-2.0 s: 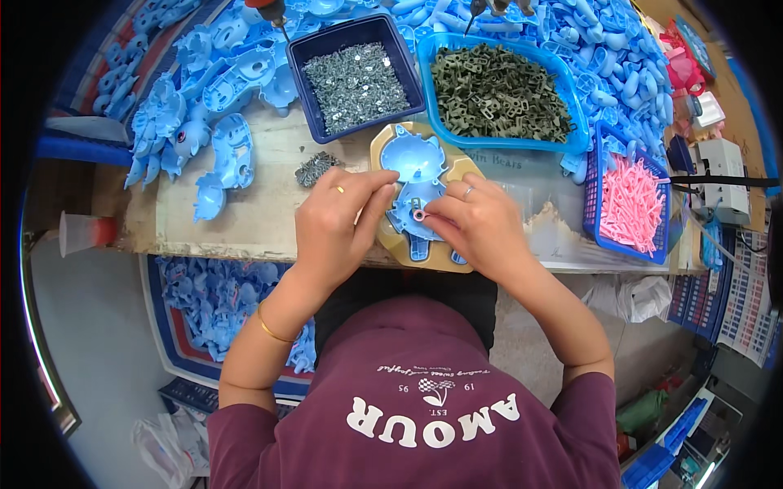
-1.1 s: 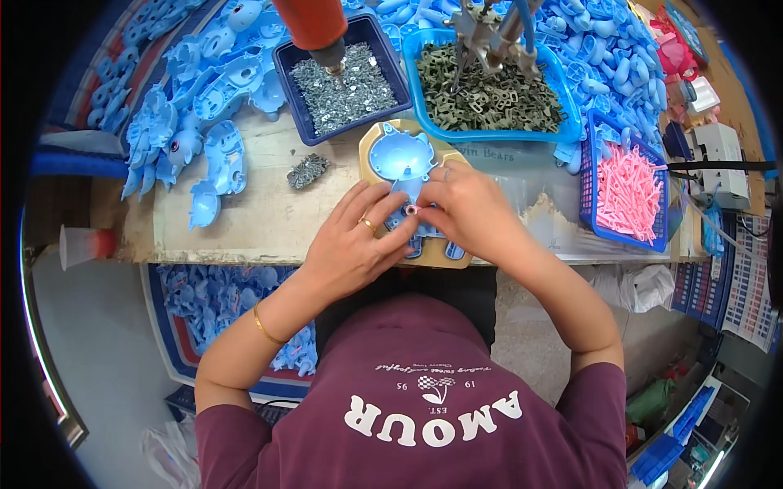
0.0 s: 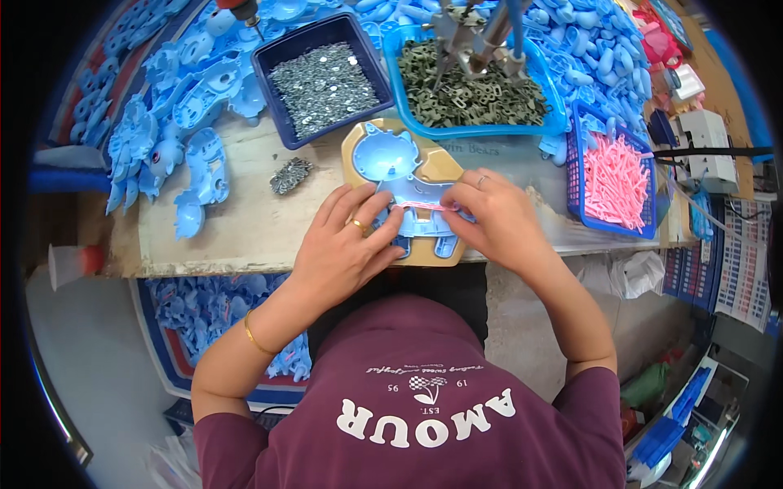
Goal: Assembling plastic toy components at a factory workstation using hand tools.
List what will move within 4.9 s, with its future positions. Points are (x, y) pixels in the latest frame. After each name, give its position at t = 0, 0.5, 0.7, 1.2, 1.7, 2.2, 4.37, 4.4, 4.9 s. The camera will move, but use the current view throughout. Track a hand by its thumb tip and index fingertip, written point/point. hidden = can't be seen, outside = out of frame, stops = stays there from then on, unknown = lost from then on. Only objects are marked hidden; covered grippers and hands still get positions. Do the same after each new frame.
pink plastic lever: (426, 208) (410, 204) (416, 209) stops
orange electric screwdriver: (241, 7) (241, 7) outside outside outside (498, 12) hidden hidden outside
black pneumatic screwdriver with blue hose: (480, 34) (480, 34) (480, 34) (480, 34) hidden hidden (531, 24) (530, 28) (556, 46)
left hand: (390, 253)/(402, 214) (389, 246)/(396, 208) (343, 168)/(343, 152) (338, 113)/(333, 110) (367, 127)/(362, 119) (417, 189)/(401, 169) (398, 244)/(406, 220) (399, 243)/(406, 220) (403, 239)/(410, 220)
right hand: (450, 214)/(451, 204) (411, 190)/(414, 159) unknown

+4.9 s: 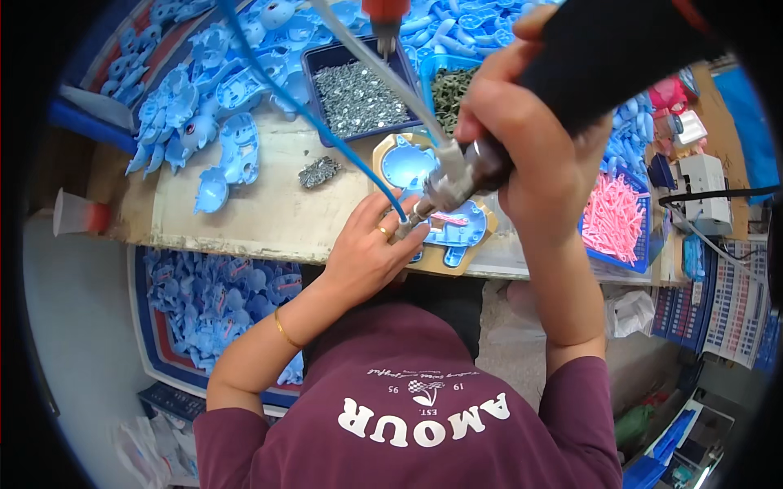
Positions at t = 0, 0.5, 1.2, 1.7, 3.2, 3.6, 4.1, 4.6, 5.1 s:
blue toy body shell: (436, 210) (375, 277) hidden hidden hidden hidden hidden hidden hidden
pink plastic lever: (447, 220) (384, 284) hidden hidden hidden hidden hidden hidden hidden
black pneumatic screwdriver with blue hose: (569, 86) (539, 42) stops
blue toy leg piece: hidden hidden (531, 144) (447, 225) (454, 255) stops
blue toy body shell: (247, 88) hidden hidden hidden hidden (212, 111) (425, 169) (430, 206) (438, 204)
left hand: (414, 247)/(423, 229) (313, 310)/(313, 296) (408, 266)/(443, 231) (432, 263)/(456, 248) (242, 112)/(244, 96) (198, 138)/(199, 134) (362, 219)/(347, 166) (416, 251)/(419, 182) (434, 254)/(444, 193)
right hand: (478, 77)/(507, 27) (629, 8)/(609, 2) (545, 133)/(542, 125) (547, 73)/(540, 65) (418, 217)/(412, 198) (413, 215)/(406, 189) (457, 231)/(439, 197) (465, 249)/(461, 195) unknown

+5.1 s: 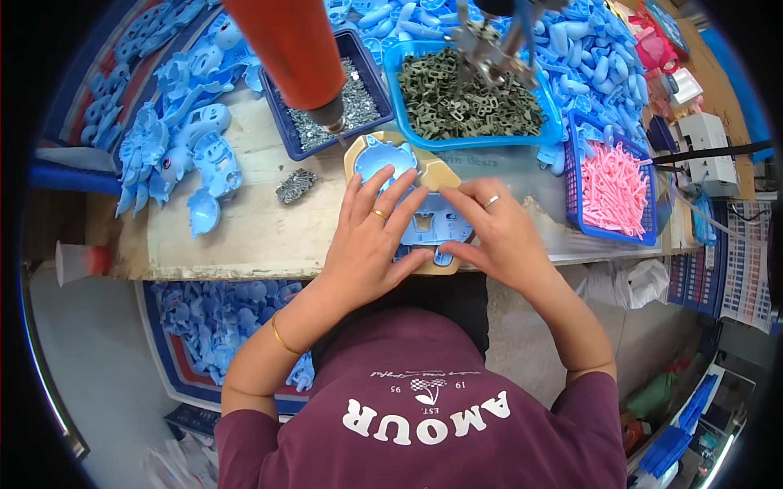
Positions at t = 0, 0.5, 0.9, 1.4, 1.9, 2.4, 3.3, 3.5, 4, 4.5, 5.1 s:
dark green plastic clip: hidden hidden (487, 106) (459, 152) (421, 215) (417, 210) (410, 213) (407, 219) (401, 226) (404, 207) (394, 213)
pink plastic lever: hidden hidden hidden hidden hidden (474, 202) (434, 210) (433, 216) (427, 225) (423, 223) (405, 223)
left hand: (424, 255)/(425, 192) (428, 258)/(428, 197) (426, 254)/(428, 198) (421, 214)/(426, 200) (409, 215)/(417, 197) (408, 195)/(414, 192) (405, 191)/(409, 193) (401, 199)/(406, 199) (396, 205)/(401, 208) (379, 200)/(386, 196) (386, 242)/(389, 222)

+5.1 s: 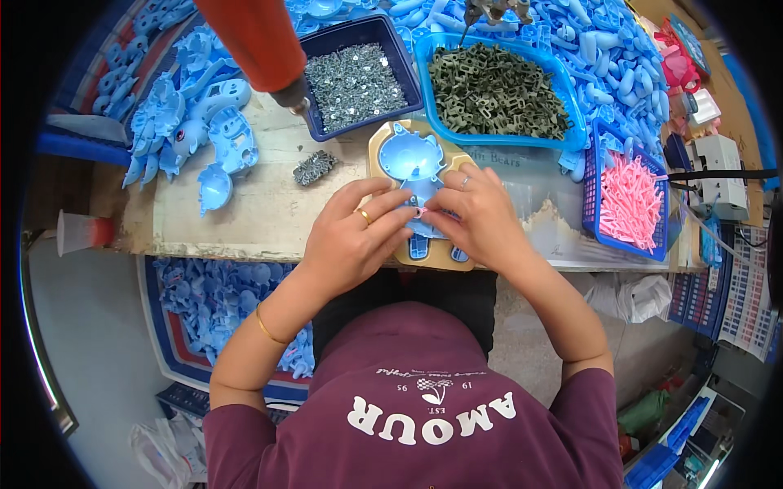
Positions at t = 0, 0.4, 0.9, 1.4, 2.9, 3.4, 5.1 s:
orange electric screwdriver: (254, 43) (254, 43) (287, 24) (324, 6) (549, 64) (586, 108) hidden
black pneumatic screwdriver with blue hose: (493, 11) (493, 11) (493, 11) (493, 11) hidden hidden (561, 12)
pink plastic lever: (426, 213) (444, 212) (442, 208) (454, 212) stops
right hand: (429, 216)/(437, 211) (464, 221)/(465, 211) (468, 217)/(469, 208) outside (448, 125)/(443, 80) (491, 156)/(492, 122) unknown

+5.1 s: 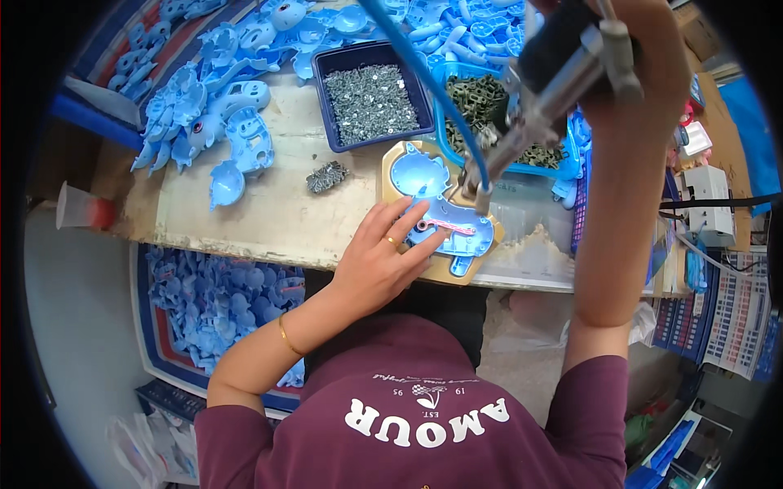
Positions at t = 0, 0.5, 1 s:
black pneumatic screwdriver with blue hose: (569, 55) (581, 86) (595, 93)

